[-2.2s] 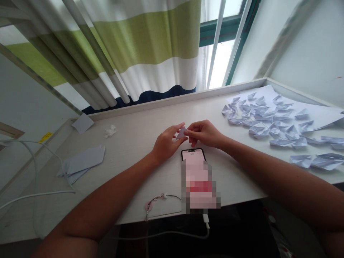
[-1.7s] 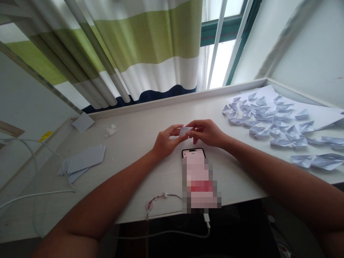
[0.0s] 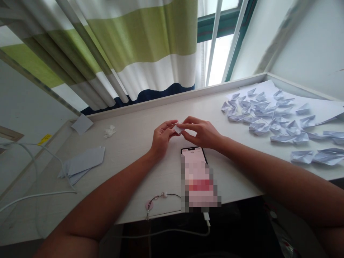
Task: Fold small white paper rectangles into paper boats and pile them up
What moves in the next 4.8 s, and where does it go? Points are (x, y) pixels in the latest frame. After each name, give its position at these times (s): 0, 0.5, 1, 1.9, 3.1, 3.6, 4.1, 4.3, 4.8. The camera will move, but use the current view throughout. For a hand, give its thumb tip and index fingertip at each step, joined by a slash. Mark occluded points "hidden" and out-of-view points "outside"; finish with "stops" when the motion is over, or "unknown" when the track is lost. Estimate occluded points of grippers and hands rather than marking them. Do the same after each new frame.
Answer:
left hand: (176, 128)/(178, 122) (187, 132)/(175, 116) (186, 129)/(183, 130) (177, 130)/(178, 124) (184, 129)/(181, 126) (183, 127)/(178, 128) (185, 129)/(182, 131) (185, 129)/(181, 131) (183, 126)/(180, 128)
right hand: (182, 132)/(175, 129) (180, 128)/(182, 129) (182, 128)/(182, 125) (181, 132)/(180, 128) (181, 127)/(184, 129) (181, 127)/(185, 127) (182, 128)/(188, 126) (181, 127)/(185, 125) (184, 127)/(184, 127)

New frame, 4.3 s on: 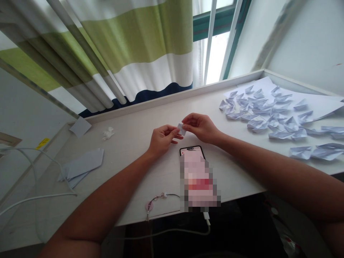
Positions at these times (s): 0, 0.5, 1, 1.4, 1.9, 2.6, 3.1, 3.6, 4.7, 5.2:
left hand: (183, 128)/(180, 131) (181, 126)/(178, 127) (181, 128)/(178, 127) (184, 131)/(182, 129) (183, 130)/(181, 132) (179, 129)/(179, 128) (180, 127)/(178, 125) (176, 122)/(179, 127) (186, 132)/(182, 134) (185, 133)/(182, 133)
right hand: (179, 127)/(183, 125) (182, 126)/(182, 126) (180, 128)/(180, 127) (180, 129)/(182, 130) (180, 128)/(181, 132) (183, 129)/(181, 128) (183, 126)/(183, 124) (183, 129)/(182, 128) (181, 133)/(182, 134) (180, 131)/(184, 135)

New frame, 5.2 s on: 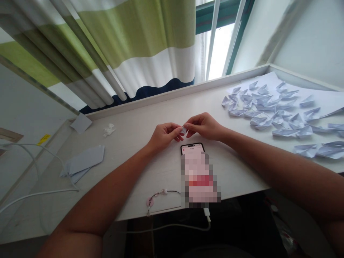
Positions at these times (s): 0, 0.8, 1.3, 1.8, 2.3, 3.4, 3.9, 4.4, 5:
small folded white paper boat: (183, 130) (183, 127) (182, 128) (183, 127) (180, 128) (183, 129) (182, 124) stops
left hand: (186, 130)/(183, 130) (185, 129)/(185, 126) (185, 128)/(182, 124) (186, 129)/(183, 122) (184, 128)/(178, 122) (184, 125)/(181, 125) (182, 127)/(178, 114) (184, 126)/(175, 127) (182, 130)/(178, 131)
right hand: (181, 127)/(185, 132) (180, 125)/(181, 125) (180, 126)/(179, 127) (181, 126)/(178, 128) (180, 129)/(180, 130) (180, 126)/(183, 129) (182, 121)/(184, 123) (185, 117)/(188, 119) (181, 125)/(188, 127)

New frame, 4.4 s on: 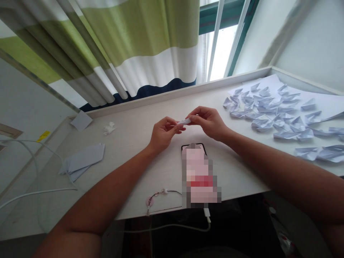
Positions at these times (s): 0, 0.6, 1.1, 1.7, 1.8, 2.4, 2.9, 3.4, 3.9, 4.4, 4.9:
small folded white paper boat: (184, 123) (184, 125) (183, 124) (184, 124) (184, 125) (186, 125) (183, 127) (185, 131) (184, 129) (183, 130) (183, 132)
left hand: (185, 126)/(177, 126) (184, 130)/(179, 131) (183, 128)/(178, 130) (187, 128)/(180, 121) (187, 128)/(184, 128) stops
right hand: (187, 117)/(190, 119) (183, 124)/(189, 126) (184, 125)/(185, 120) (181, 128)/(184, 128) (181, 129)/(185, 129) (183, 123)/(183, 121) (182, 127)/(182, 125) (187, 125)/(181, 130) (186, 124)/(181, 121) (185, 126)/(182, 128) (185, 127)/(183, 130)

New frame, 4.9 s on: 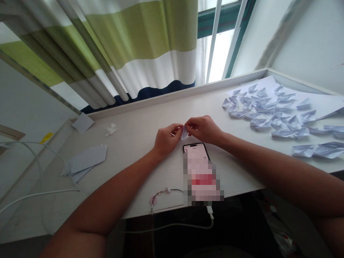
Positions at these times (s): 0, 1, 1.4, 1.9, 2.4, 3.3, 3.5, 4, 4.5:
small folded white paper boat: (184, 133) (184, 132) (185, 130) (183, 132) (186, 129) (269, 135) stops
left hand: (181, 129)/(184, 127) (184, 127)/(183, 126) (188, 130)/(185, 128) (186, 130)/(182, 132) (189, 128)/(184, 131) (244, 117)/(244, 122) (199, 123)/(199, 127) (76, 164)/(79, 169) (64, 175)/(68, 171)
right hand: (186, 127)/(184, 130) (185, 126)/(183, 128) (186, 124)/(184, 123) (186, 131)/(180, 129) (187, 129)/(185, 128) (270, 122)/(261, 126) (226, 122)/(227, 130) (107, 155)/(113, 159) (101, 163)/(104, 160)

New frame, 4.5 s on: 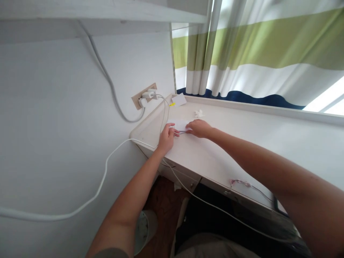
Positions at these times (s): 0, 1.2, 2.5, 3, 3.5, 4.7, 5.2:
white paper rectangle: (181, 126) (300, 142) (307, 146) (306, 147) (307, 149) (307, 145) (306, 141)
left hand: (175, 128)/(175, 126) (298, 139)/(286, 136) (310, 143)/(296, 148) (311, 141)/(293, 148) (307, 141)/(292, 148) (315, 142)/(295, 148) (317, 142)/(296, 145)
right hand: (187, 132)/(186, 131) (316, 144)/(314, 141) (324, 142)/(309, 144) (332, 141)/(311, 147) (341, 140)/(316, 148) (331, 144)/(314, 159) (321, 142)/(313, 159)

